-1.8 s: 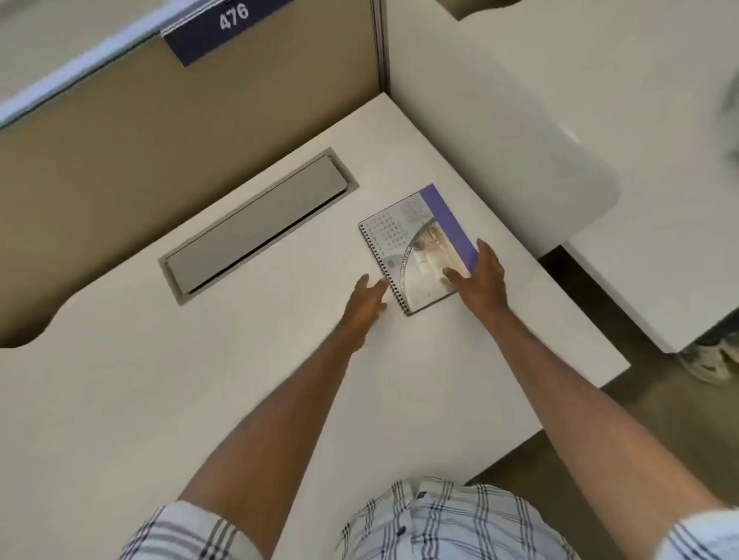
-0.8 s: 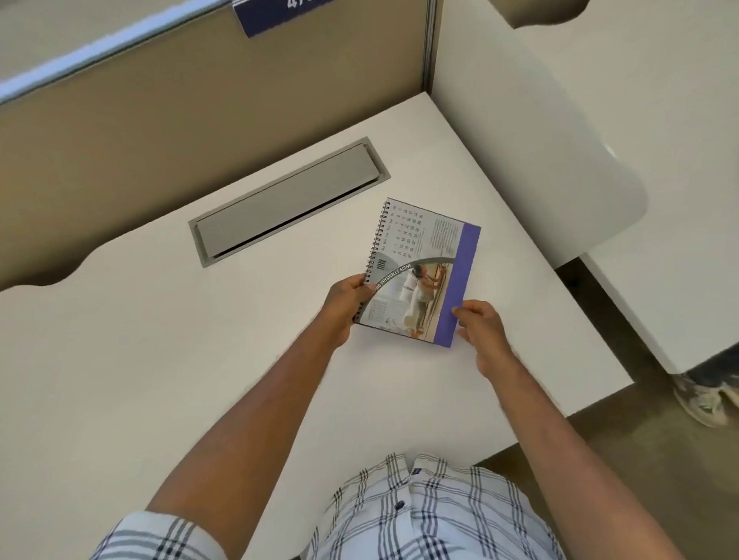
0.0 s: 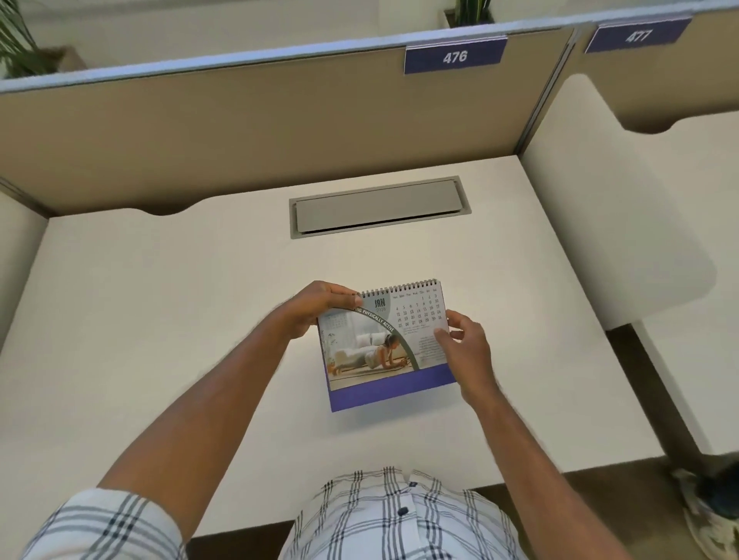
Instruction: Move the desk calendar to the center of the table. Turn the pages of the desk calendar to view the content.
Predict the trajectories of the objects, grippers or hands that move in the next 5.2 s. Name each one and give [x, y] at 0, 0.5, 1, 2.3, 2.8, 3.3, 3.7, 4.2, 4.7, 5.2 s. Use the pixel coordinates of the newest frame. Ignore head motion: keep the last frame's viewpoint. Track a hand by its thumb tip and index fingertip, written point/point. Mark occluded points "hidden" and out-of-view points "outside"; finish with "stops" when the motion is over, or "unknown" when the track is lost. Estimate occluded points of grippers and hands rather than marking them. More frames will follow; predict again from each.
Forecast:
spiral-bound desk calendar with purple base: [387, 345] [358, 348] [329, 343] [303, 356] [303, 353] [302, 354] [298, 358] stops
left hand: [361, 301]/[364, 305] [322, 300]/[326, 305] [262, 320]/[264, 329] [248, 347]/[246, 321] [248, 343]/[248, 318] [239, 331]/[247, 319] [233, 325]/[247, 322] [234, 331]/[247, 325] stops
right hand: [441, 328]/[443, 312] [413, 321]/[407, 321] [380, 328]/[371, 323] [356, 352]/[357, 333] [351, 349]/[359, 333] [352, 345]/[354, 348] [359, 295]/[357, 294] [344, 317]/[349, 297] [349, 319]/[348, 312] [343, 320]/[350, 311]

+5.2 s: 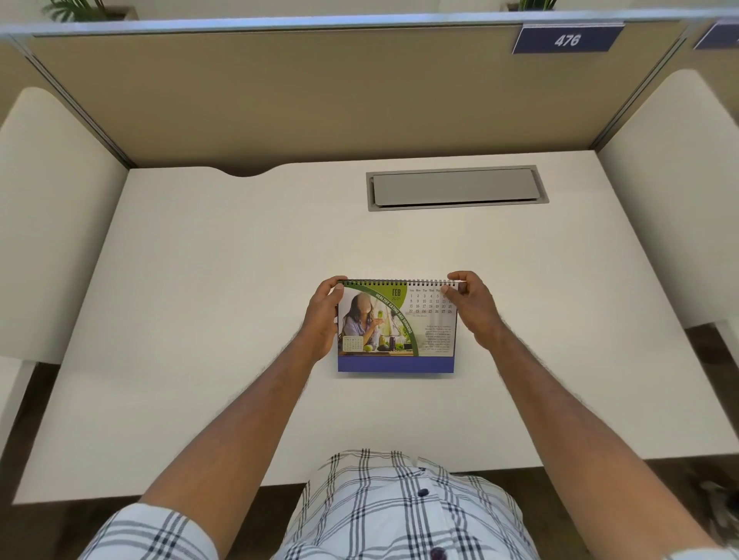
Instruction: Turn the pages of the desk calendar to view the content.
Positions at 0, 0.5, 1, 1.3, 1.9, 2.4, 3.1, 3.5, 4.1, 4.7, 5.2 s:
left hand: [338, 289]/[347, 282] [339, 289]/[346, 286] [338, 289]/[345, 287] [338, 290]/[345, 287] [335, 284]/[354, 290] [336, 289]/[352, 293] [341, 289]/[349, 291] [339, 289]/[350, 295] stops
right hand: [445, 288]/[449, 281] [444, 337]/[450, 315] [447, 329]/[457, 315] [450, 328]/[459, 319] [456, 287]/[445, 291] [446, 285]/[447, 275] [450, 305]/[458, 297] [447, 337]/[457, 315] [451, 330]/[459, 325] [457, 327]/[459, 332] [456, 306]/[440, 314]

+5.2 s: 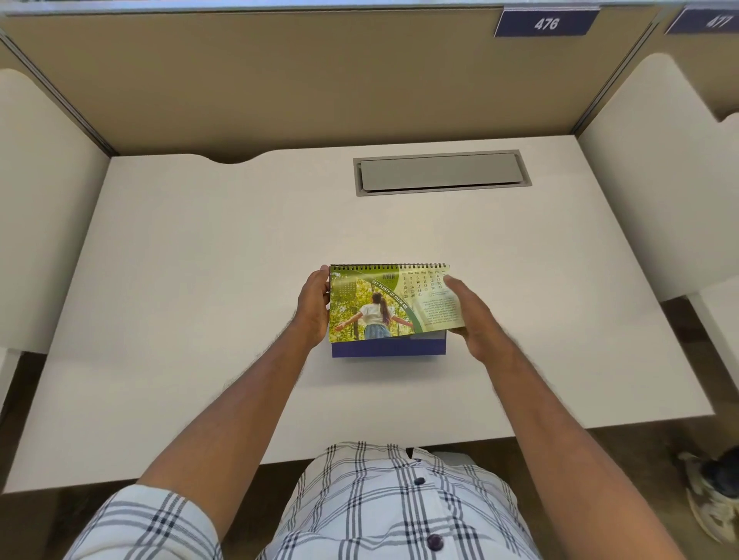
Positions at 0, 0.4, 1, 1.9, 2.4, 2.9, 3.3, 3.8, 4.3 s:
right hand: [444, 280]/[429, 290] [447, 252]/[430, 258] [441, 278]/[441, 276] [442, 312]/[448, 290] [441, 313]/[448, 294] [440, 312]/[448, 307] [446, 310]/[449, 310] [451, 289]/[441, 292] [452, 244]/[433, 251]

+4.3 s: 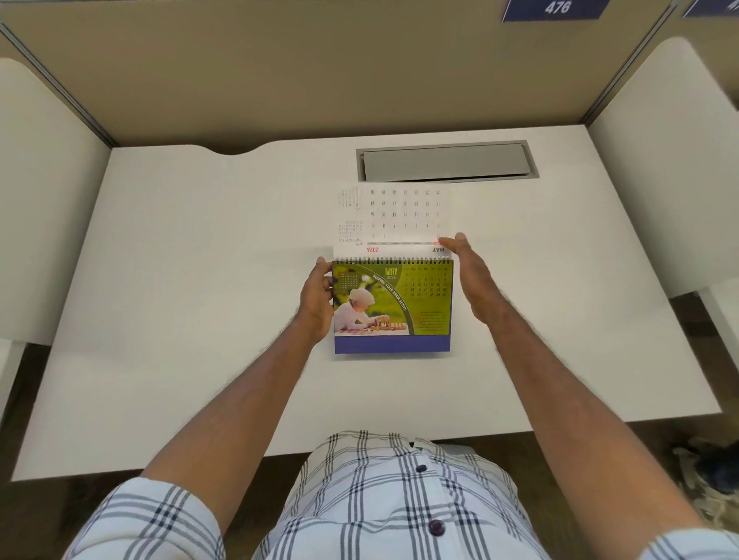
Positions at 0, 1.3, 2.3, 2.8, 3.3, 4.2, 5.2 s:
right hand: [455, 239]/[435, 245] [448, 306]/[452, 286] [448, 310]/[455, 298] [445, 307]/[452, 305] [450, 300]/[456, 302] [474, 242]/[445, 254] [447, 277]/[445, 276]

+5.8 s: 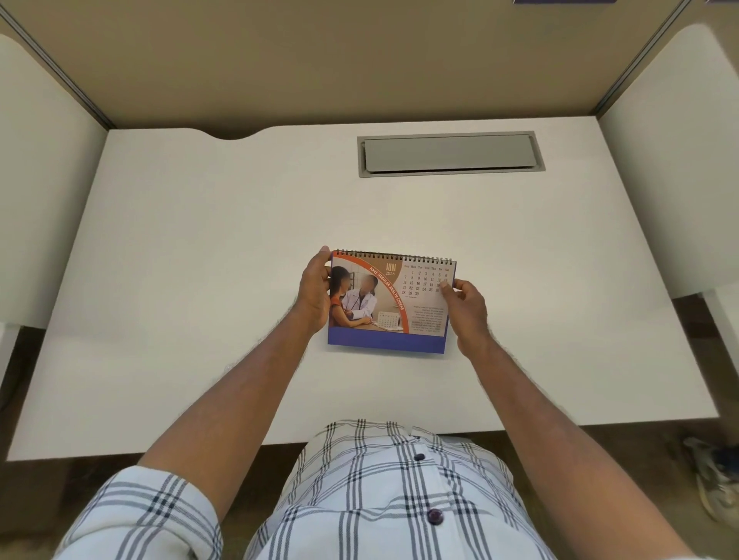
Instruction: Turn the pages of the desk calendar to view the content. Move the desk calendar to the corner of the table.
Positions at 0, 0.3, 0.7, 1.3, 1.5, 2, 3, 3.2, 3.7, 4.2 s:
spiral-bound desk calendar with purple base: [390, 301] [391, 301] [394, 304] [382, 295] [356, 279] [255, 227] [146, 146] [138, 141] [140, 148] [143, 149]
left hand: [328, 251]/[348, 268] [330, 250]/[351, 266] [337, 257]/[340, 264] [314, 263]/[308, 267] [284, 254]/[280, 257] [182, 201]/[171, 204] [93, 146]/[63, 127] [89, 145]/[55, 125] [109, 163]/[56, 139] [115, 169]/[69, 149]
right hand: [446, 284]/[443, 287] [447, 295]/[442, 295] [448, 303]/[441, 302] [433, 287]/[424, 262] [408, 268]/[403, 245] [309, 209]/[311, 201] [198, 138]/[198, 124] [190, 135]/[193, 120] [190, 146]/[194, 127] [190, 154]/[195, 130]

